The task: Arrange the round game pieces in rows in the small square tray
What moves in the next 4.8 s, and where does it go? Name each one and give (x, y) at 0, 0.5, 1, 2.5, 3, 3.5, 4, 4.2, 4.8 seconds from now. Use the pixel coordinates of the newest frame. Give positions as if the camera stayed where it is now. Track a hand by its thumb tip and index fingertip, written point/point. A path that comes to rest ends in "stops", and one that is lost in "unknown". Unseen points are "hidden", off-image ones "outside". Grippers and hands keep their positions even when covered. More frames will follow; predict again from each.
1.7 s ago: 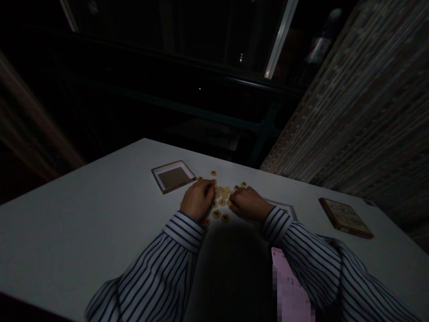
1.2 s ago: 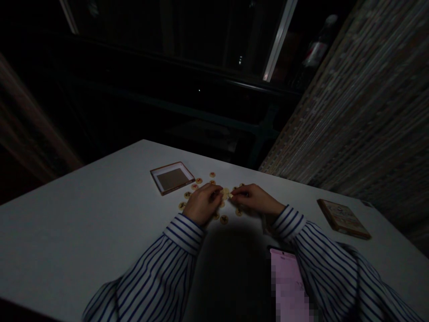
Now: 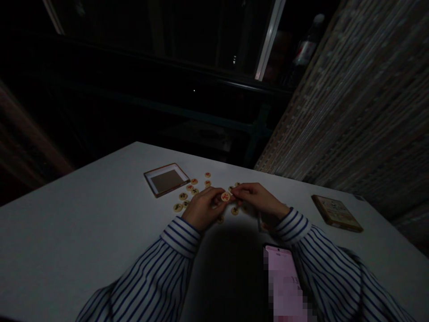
round wooden game piece with red character: (226, 197) (228, 198) (236, 202) (265, 211) (267, 207) stops
left hand: (226, 202)/(227, 194) (230, 204)/(229, 196) (242, 208)/(234, 201) (268, 208)/(263, 207) (269, 208)/(264, 200) (264, 206)/(260, 200) stops
right hand: (234, 193)/(230, 195) (254, 196)/(248, 196) (267, 201)/(259, 200) (271, 209)/(265, 209) (272, 206)/(267, 204) (272, 208)/(264, 202) (273, 209)/(263, 201) (272, 210)/(262, 201) (268, 211)/(261, 202)

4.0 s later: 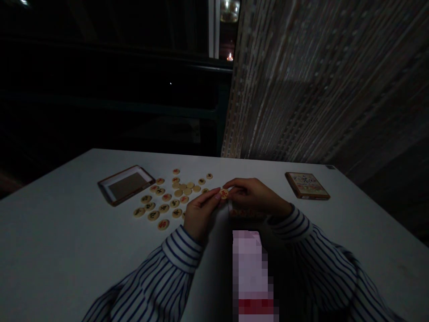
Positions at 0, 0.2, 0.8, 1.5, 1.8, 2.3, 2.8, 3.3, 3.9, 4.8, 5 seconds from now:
round wooden game piece with red character: (225, 193) (223, 193) (224, 195) (235, 198) (234, 202) stops
left hand: (222, 196)/(221, 189) (221, 195)/(220, 189) (220, 195)/(221, 190) (225, 200)/(223, 196) (225, 202)/(224, 198) (225, 203)/(225, 199) (225, 204)/(225, 200) (225, 205)/(226, 201) (225, 205)/(226, 201) (228, 212)/(230, 204) (229, 213)/(230, 205)
right hand: (230, 197)/(222, 191) (229, 198)/(221, 191) (226, 200)/(222, 192) (237, 201)/(238, 202) (236, 205)/(238, 205) (236, 205)/(238, 207) (235, 204)/(239, 209) (236, 205)/(238, 209) (236, 204)/(239, 209) (260, 204)/(254, 197) (267, 210)/(264, 198)

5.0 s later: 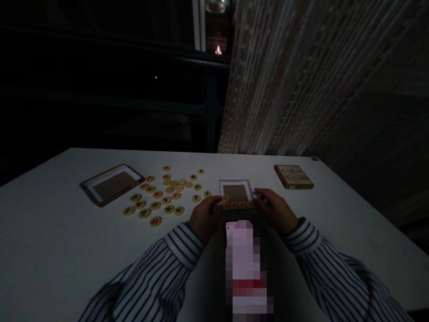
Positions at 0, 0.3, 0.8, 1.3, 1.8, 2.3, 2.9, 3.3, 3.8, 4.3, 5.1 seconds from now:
left hand: (221, 206)/(222, 199) (222, 207)/(223, 199) (222, 208)/(223, 199) (222, 208)/(223, 199) (220, 208)/(223, 199) (221, 207)/(223, 198) (205, 196)/(207, 189) (177, 193)/(177, 188) (173, 197)/(173, 196) (174, 197)/(173, 197) (179, 191)/(179, 185)
right hand: (256, 201)/(253, 190) (255, 203)/(253, 192) (254, 204)/(252, 195) (255, 204)/(251, 196) (258, 204)/(251, 196) (259, 203)/(252, 195) (261, 198)/(256, 194) (252, 194)/(248, 190) (200, 188)/(198, 187) (188, 192)/(190, 194) (197, 187)/(195, 183)

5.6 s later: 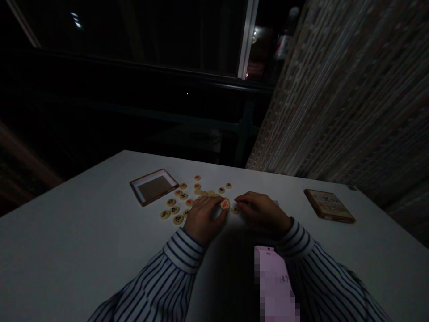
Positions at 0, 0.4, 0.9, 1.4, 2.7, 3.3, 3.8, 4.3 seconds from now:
round wooden game piece with red character: (225, 204) (233, 208) (242, 205) (250, 199) (250, 208) stops
left hand: (226, 209)/(226, 200) (234, 213)/(234, 203) (245, 209)/(244, 200) (253, 202)/(248, 193) (250, 206)/(246, 204) (252, 208)/(247, 204) (249, 206)/(247, 201) (251, 207)/(249, 205)
right hand: (240, 205)/(233, 202) (240, 207)/(237, 207) (246, 204)/(243, 201) (257, 199)/(251, 196) (254, 209)/(252, 207) (255, 212)/(249, 209) (257, 210)/(250, 205) (252, 213)/(248, 207)

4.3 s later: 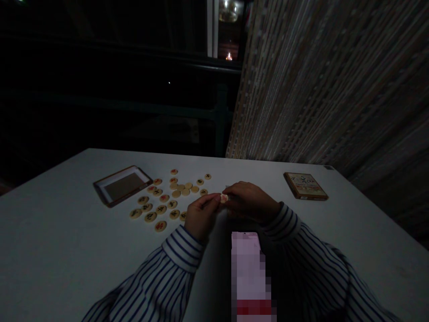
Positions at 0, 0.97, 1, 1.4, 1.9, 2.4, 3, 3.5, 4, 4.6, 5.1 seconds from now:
round wooden game piece with red character: (225, 198) (233, 196) (234, 196) (239, 194) (240, 201) (239, 204) stops
left hand: (222, 197)/(222, 196) (223, 203)/(223, 199) (223, 203)/(224, 200) (226, 209)/(227, 202) (227, 211)/(228, 203) (227, 210)/(229, 204) (226, 211)/(229, 204) (226, 211)/(229, 204) (226, 212)/(229, 205) (226, 211)/(229, 204) (219, 202)/(219, 197)
right hand: (225, 203)/(222, 197) (236, 200)/(232, 194) (236, 199)/(233, 194) (241, 198)/(237, 194) (242, 203)/(240, 201) (243, 206)/(242, 205) (242, 205)/(242, 206) (244, 206)/(241, 207) (244, 206)/(241, 208) (245, 200)/(244, 202) (247, 196)/(241, 196)

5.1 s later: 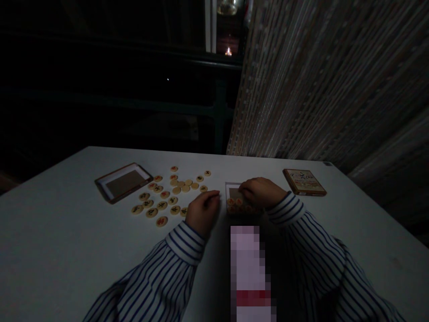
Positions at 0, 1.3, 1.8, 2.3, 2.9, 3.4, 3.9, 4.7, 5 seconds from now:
round wooden game piece with red character: (195, 186) (195, 186) (194, 188) (191, 185) (188, 185) (187, 184) (186, 184) (192, 192) (192, 195)
left hand: (218, 198)/(219, 193) (168, 189)/(173, 184) (173, 192)/(178, 188) (175, 192)/(180, 185) (183, 191)/(184, 183) (182, 189)/(184, 181) (179, 185)/(182, 181) unknown
right hand: (246, 192)/(240, 191) (198, 188)/(198, 185) (192, 190)/(194, 188) (189, 188)/(189, 186) (183, 183)/(184, 185) (181, 183)/(182, 184) (181, 182)/(180, 181) (188, 195)/(188, 192) (189, 198)/(192, 195)

